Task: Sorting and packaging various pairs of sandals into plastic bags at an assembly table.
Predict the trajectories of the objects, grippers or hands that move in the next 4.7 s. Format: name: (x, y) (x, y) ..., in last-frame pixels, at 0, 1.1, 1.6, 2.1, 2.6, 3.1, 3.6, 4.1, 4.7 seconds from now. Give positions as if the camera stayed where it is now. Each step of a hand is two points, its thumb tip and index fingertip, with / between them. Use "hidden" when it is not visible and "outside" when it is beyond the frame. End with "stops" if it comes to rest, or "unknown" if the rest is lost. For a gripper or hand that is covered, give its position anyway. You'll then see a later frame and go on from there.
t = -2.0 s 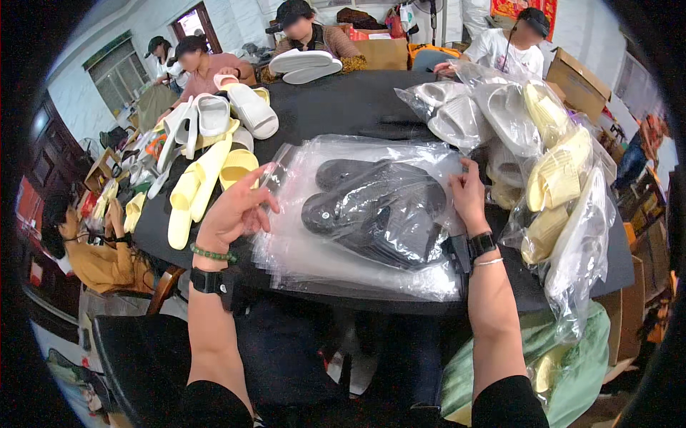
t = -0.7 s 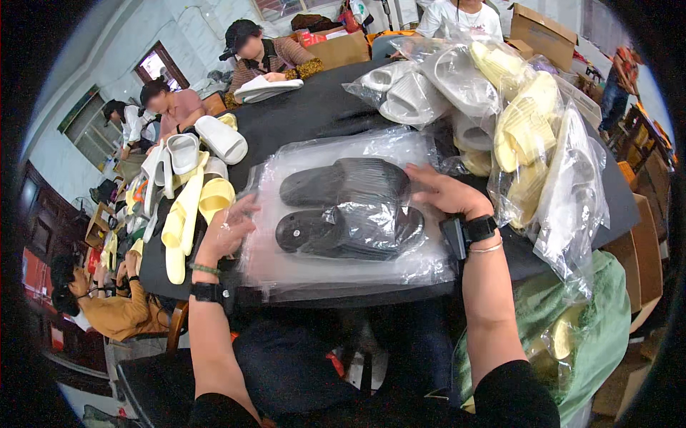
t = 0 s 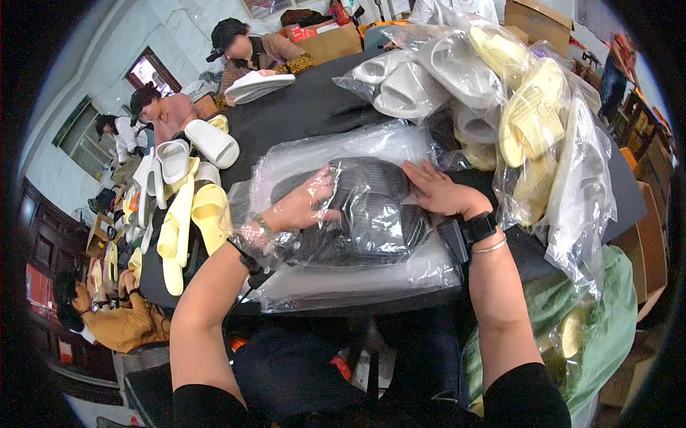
pair of black sandals: (354, 211) (166, 208) (325, 197) (306, 212) (301, 206) (299, 206) (323, 186) (342, 178) (292, 195)
clear plastic bag: (341, 209) (337, 210) (356, 217) stops
left hand: (337, 220)/(338, 185) (166, 210)/(153, 207) (301, 197)/(281, 196) (294, 215)/(276, 217) (285, 212)/(266, 214) (286, 212)/(269, 215) (306, 185)/(282, 188) (336, 180)/(313, 185) (284, 200)/(268, 205)
right hand: (421, 202)/(405, 167) (424, 194)/(411, 167) (419, 249)/(406, 169) (418, 244)/(408, 171) (388, 188)/(398, 149) (408, 237)/(406, 164) unknown

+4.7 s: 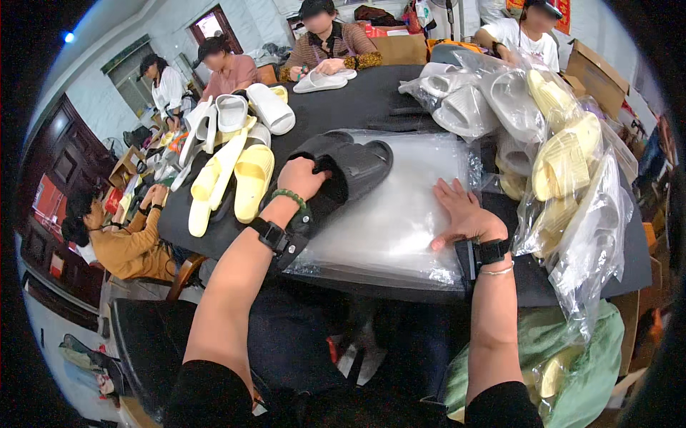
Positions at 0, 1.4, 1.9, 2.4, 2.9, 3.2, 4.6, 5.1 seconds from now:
pair of black sandals: (339, 171) (186, 96) (187, 150) (144, 165) (168, 166) stops
pair of white sandals: (592, 235) (592, 235) (592, 235) (592, 235) (592, 235) (592, 235) (616, 192) (464, 106)
clear plastic bag: (588, 249) (588, 249) (588, 249) (588, 249) (588, 249) (588, 249) (615, 197) (416, 94)
left hand: (327, 176)/(310, 176) (183, 100)/(177, 111) (213, 163)/(216, 170) (168, 181)/(154, 191) (332, 190)/(326, 160) (376, 248)/(372, 217) (384, 250)/(382, 219) (387, 247)/(389, 218)
right hand: (439, 253)/(439, 187) (452, 254)/(449, 185) (448, 252)/(446, 186) (421, 248)/(414, 177) (442, 252)/(444, 186) (430, 249)/(433, 186) (649, 179)/(658, 164) (501, 8)/(492, 12)

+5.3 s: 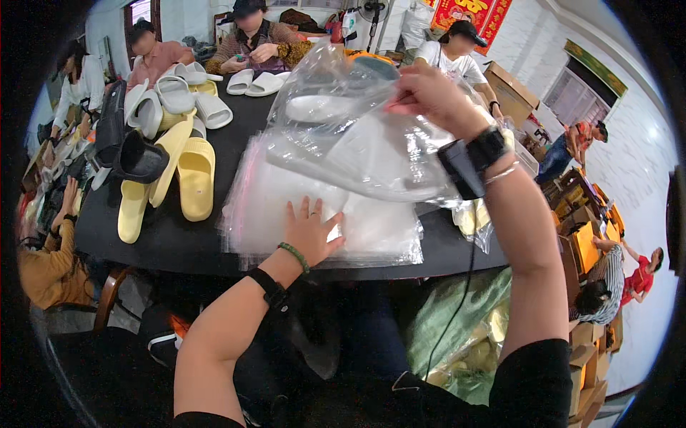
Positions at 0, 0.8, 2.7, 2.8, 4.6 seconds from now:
pair of white sandals: (364, 139) (317, 175) (342, 182) (334, 182) (241, 156)
clear plastic bag: (354, 126) (310, 176) (334, 177) (326, 177) (339, 191)
left hand: (344, 239)/(341, 212) (339, 242)/(325, 226) (285, 103)/(275, 126) (279, 106)/(273, 125) (212, 144)/(212, 141)
right hand: (399, 89)/(395, 73) (376, 233)/(383, 203) unknown

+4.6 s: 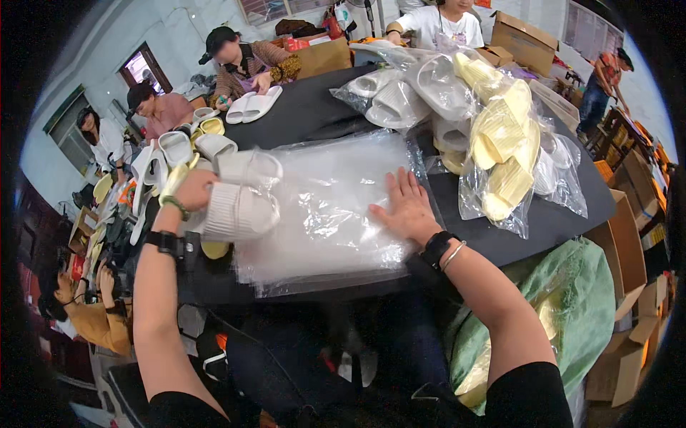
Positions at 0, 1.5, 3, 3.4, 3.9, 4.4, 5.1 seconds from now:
pair of white sandals: (234, 195) (270, 216) (276, 218) (276, 217) (289, 184) (316, 209) (317, 207)
clear plastic bag: (330, 205) (360, 180) stops
left hand: (212, 188)/(213, 184) (263, 200)/(257, 204) (270, 199)/(264, 202) (270, 197)/(262, 201) (284, 182)/(274, 183) (313, 209)/(304, 204) (311, 212)/(301, 208)
right hand: (373, 206)/(393, 173) (389, 198)/(399, 170) (420, 234)/(422, 192) (385, 216)/(392, 175) (380, 234)/(390, 201) stops

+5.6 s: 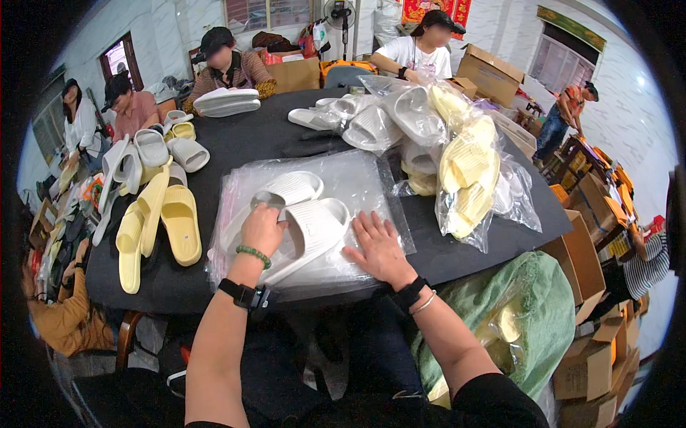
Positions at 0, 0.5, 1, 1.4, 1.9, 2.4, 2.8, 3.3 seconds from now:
pair of white sandals: (289, 221) (288, 225) (286, 224) (273, 232) (261, 229) (115, 118) (121, 194) (121, 200)
left hand: (286, 224)/(275, 222) (277, 254)/(260, 232) (277, 295)/(271, 253) (238, 301)/(241, 269) (217, 274)/(205, 255) (87, 155)/(84, 164) (114, 224)/(120, 229) (106, 232)/(96, 248)

